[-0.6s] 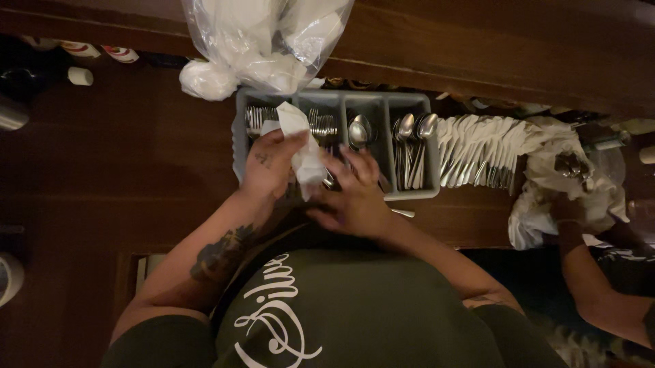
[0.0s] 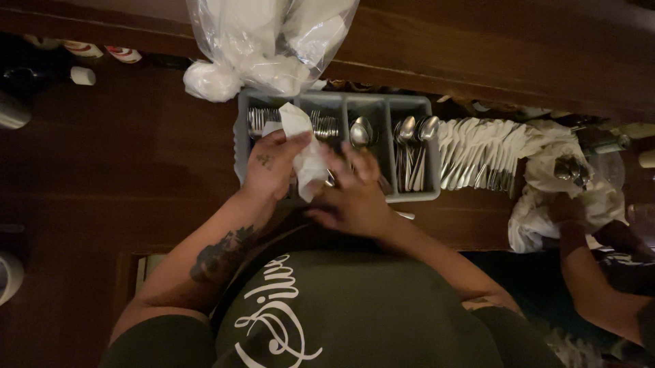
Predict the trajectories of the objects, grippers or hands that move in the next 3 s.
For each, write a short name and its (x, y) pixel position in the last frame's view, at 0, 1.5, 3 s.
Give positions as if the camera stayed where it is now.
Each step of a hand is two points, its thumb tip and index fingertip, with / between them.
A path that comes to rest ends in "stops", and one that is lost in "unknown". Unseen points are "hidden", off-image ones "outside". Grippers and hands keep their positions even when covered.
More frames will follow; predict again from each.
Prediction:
white paper napkin: (304, 150) (328, 146) (317, 132)
metal utensil: (327, 177) (351, 175) (348, 167)
left hand: (303, 135)/(307, 139) (335, 158)/(343, 147) (338, 153)/(344, 159)
right hand: (313, 215)/(316, 193) (364, 180)/(361, 203) (358, 187)/(356, 197)

